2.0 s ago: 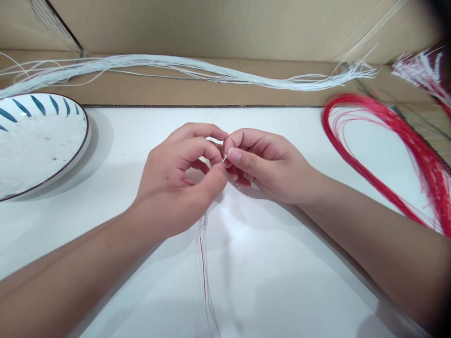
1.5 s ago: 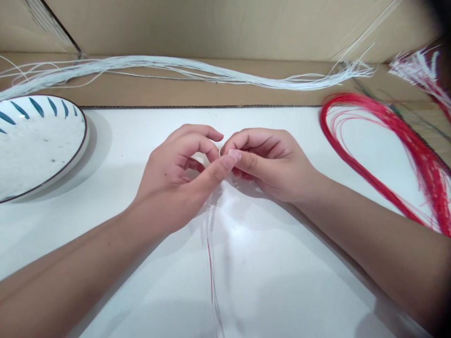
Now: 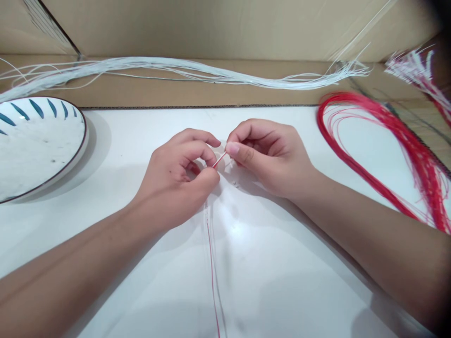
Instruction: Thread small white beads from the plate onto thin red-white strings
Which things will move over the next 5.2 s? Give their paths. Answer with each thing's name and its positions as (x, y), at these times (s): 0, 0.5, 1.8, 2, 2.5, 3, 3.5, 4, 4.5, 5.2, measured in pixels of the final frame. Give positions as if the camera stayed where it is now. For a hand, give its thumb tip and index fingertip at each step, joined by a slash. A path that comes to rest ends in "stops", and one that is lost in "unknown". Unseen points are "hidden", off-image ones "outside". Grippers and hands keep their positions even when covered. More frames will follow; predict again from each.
beaded red-and-white string pair: (210, 240) (206, 241) (199, 245) (199, 245) (198, 244) (197, 245) (197, 244) (197, 246) (200, 246) (208, 240)
left hand: (212, 169)/(218, 175) (227, 158)/(221, 171) (222, 163)/(218, 179) (221, 164)/(217, 179) (222, 164)/(218, 178) (217, 165)/(215, 179) (219, 166)/(219, 178) (222, 170)/(220, 181) (234, 164)/(222, 175) (218, 158)/(217, 168)
right hand: (216, 150)/(232, 158) (221, 153)/(226, 157) (230, 147)/(228, 151) (229, 149)/(228, 151) (227, 152)/(227, 152) (223, 158)/(224, 147) (222, 158)/(225, 145) (220, 165)/(221, 152) (220, 160)/(231, 166) (226, 166)/(230, 163)

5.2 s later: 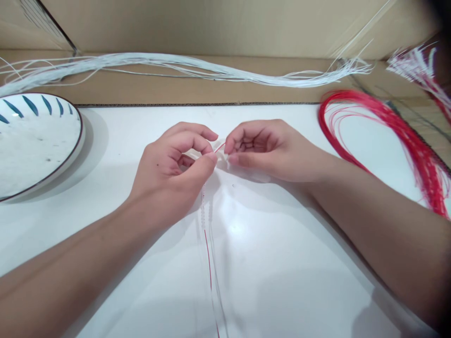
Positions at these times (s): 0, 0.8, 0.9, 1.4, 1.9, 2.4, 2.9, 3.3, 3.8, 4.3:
beaded red-and-white string pair: (206, 240) (193, 247) (194, 248) (196, 248) (197, 247) (208, 244) (210, 243) (210, 242) (203, 243) (202, 243)
left hand: (218, 156)/(216, 167) (215, 164)/(216, 177) (215, 166)/(218, 179) (221, 166)/(218, 181) (221, 167)/(218, 182) (222, 164)/(222, 175) (222, 160)/(221, 172) (227, 161)/(225, 172) (218, 160)/(215, 169) (218, 162)/(217, 173)
right hand: (226, 164)/(230, 162) (229, 156)/(233, 152) (231, 154)/(233, 152) (232, 150)/(231, 152) (231, 152)/(232, 149) (230, 146)/(230, 146) (230, 140)/(230, 143) (226, 140)/(232, 145) (228, 142)/(230, 144) (229, 138)/(229, 143)

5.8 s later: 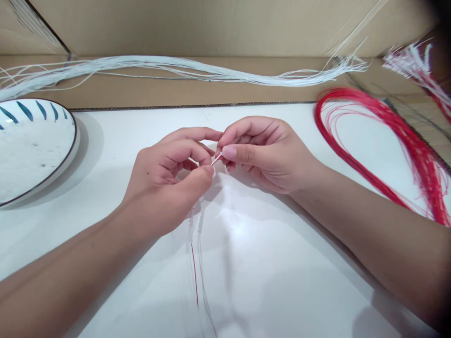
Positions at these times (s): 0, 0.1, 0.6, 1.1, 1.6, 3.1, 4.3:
beaded red-and-white string pair: (192, 248) (191, 249) (203, 245) (201, 248) (196, 248) (208, 240) (191, 242)
left hand: (210, 165)/(214, 181) (211, 167)/(213, 181) (215, 160)/(215, 175) (212, 158)/(210, 175) (211, 160)/(209, 176) (220, 157)/(214, 172) (210, 161)/(204, 176)
right hand: (221, 152)/(225, 148) (218, 155)/(224, 148) (218, 149)/(218, 152) (215, 155)/(219, 154) (212, 163)/(218, 160) (218, 137)/(221, 147) (212, 153)/(205, 156)

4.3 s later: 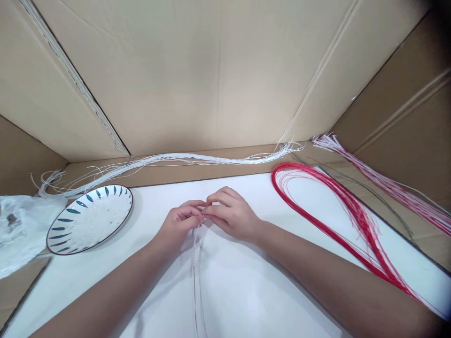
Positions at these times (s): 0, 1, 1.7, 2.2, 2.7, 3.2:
beaded red-and-white string pair: (194, 270) (212, 276) (218, 271) (215, 267) (212, 262) (210, 261)
left hand: (205, 217)/(202, 226) (207, 211)/(209, 226) (230, 237)/(223, 249) (227, 230)/(216, 246) (217, 221)/(214, 237) (215, 217)/(213, 233)
right hand: (206, 213)/(203, 214) (210, 212)/(207, 216) (225, 188)/(224, 190) (208, 199)/(205, 213) (208, 203)/(200, 213) (203, 218)/(202, 229)

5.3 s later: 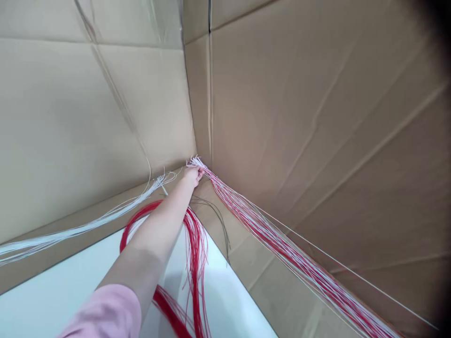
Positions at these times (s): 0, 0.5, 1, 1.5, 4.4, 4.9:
single thin white string: hidden hidden hidden hidden (147, 167) (99, 250)
left hand: (199, 160)/(200, 163) (195, 161)/(194, 163) (139, 227)/(141, 220) (145, 248)/(149, 234) (118, 233)/(116, 219) (114, 230)/(113, 218)

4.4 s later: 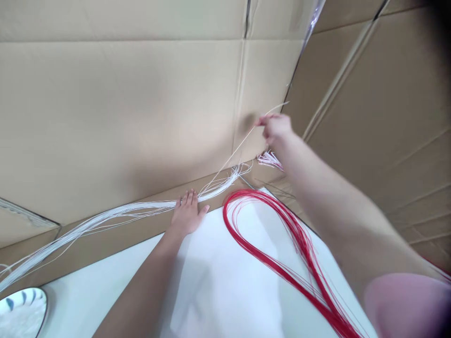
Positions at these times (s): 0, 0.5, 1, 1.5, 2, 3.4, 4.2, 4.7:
single thin red string: hidden hidden hidden outside (193, 315) (219, 291) (160, 300) outside
single thin white string: (234, 153) (275, 217) hidden outside outside outside outside outside
left hand: (206, 208)/(201, 196) (204, 204)/(200, 195) (151, 256)/(159, 217) outside (108, 266)/(121, 253) (172, 276)/(173, 275) (120, 264)/(130, 267) (149, 269)/(156, 273)

